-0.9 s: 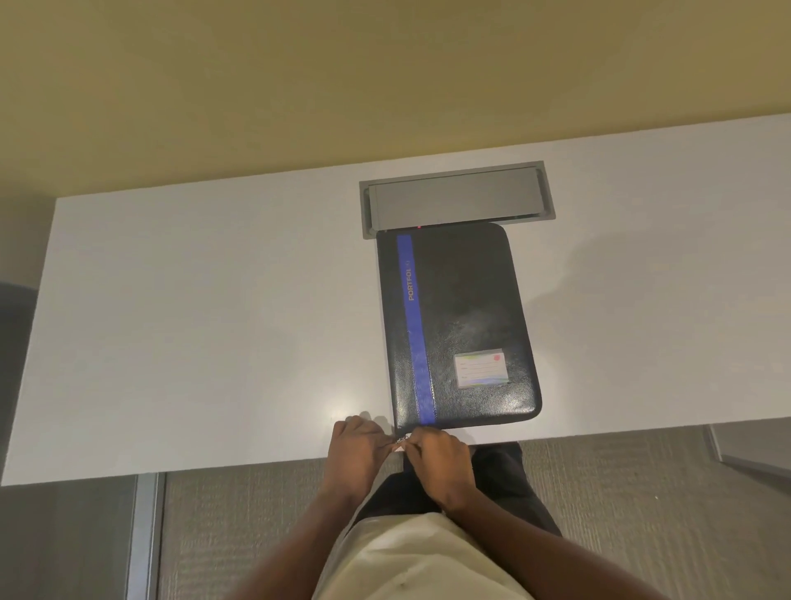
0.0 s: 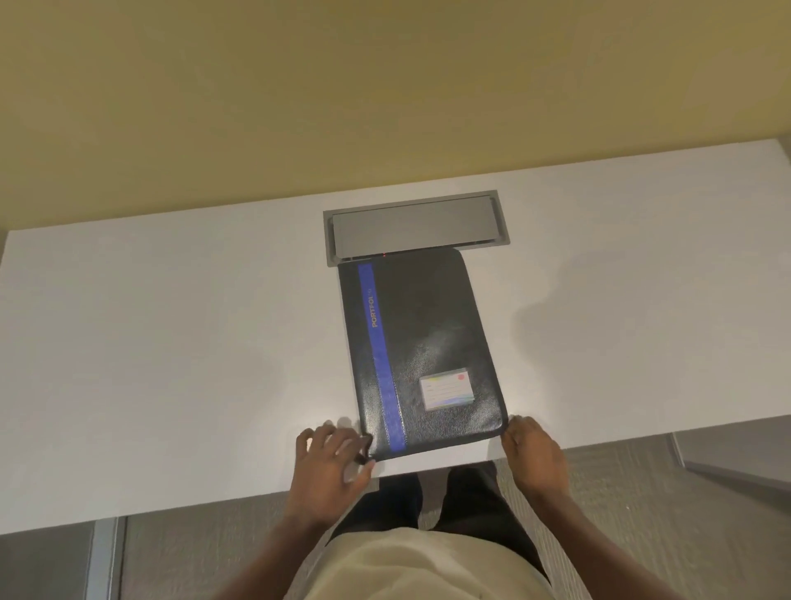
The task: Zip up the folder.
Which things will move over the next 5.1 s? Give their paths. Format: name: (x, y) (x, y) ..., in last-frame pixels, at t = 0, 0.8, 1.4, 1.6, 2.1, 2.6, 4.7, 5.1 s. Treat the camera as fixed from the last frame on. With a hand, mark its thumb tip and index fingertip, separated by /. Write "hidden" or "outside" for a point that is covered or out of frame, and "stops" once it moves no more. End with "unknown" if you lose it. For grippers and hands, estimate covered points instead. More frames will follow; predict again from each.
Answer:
left hand: (369, 465)/(368, 446) (481, 451)/(490, 392) (482, 451)/(491, 390) (485, 448)/(488, 395) (445, 286)/(430, 255) (430, 260)/(422, 246) (391, 265)/(372, 239) (376, 332)/(343, 311)
right hand: (509, 430)/(511, 444) (512, 418)/(516, 414) (494, 320)/(497, 320) (487, 288)/(493, 292) (486, 284)/(486, 284) (482, 267)/(488, 268) (418, 247)/(427, 232) (453, 343)/(480, 318)

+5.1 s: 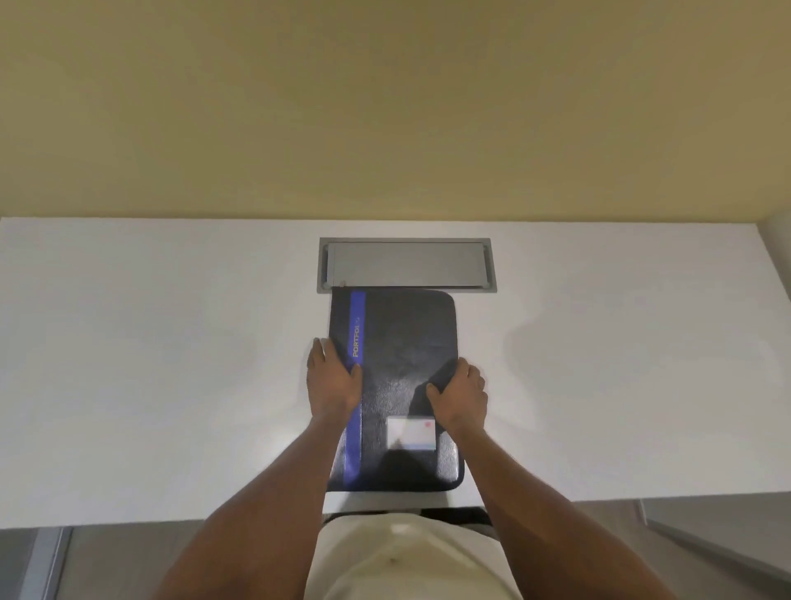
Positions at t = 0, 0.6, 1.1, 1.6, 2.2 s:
black zip portfolio folder with blue stripe: (395, 384) (390, 384) (358, 316) (354, 304) (355, 305)
left hand: (356, 366)/(326, 340) (346, 369)/(338, 372) (315, 303)/(308, 305) (305, 294)/(303, 294) (307, 339)/(304, 331)
right hand: (430, 385)/(459, 363) (430, 363)/(441, 362) (403, 295)/(412, 296) (396, 284)/(410, 285) (362, 332)/(373, 309)

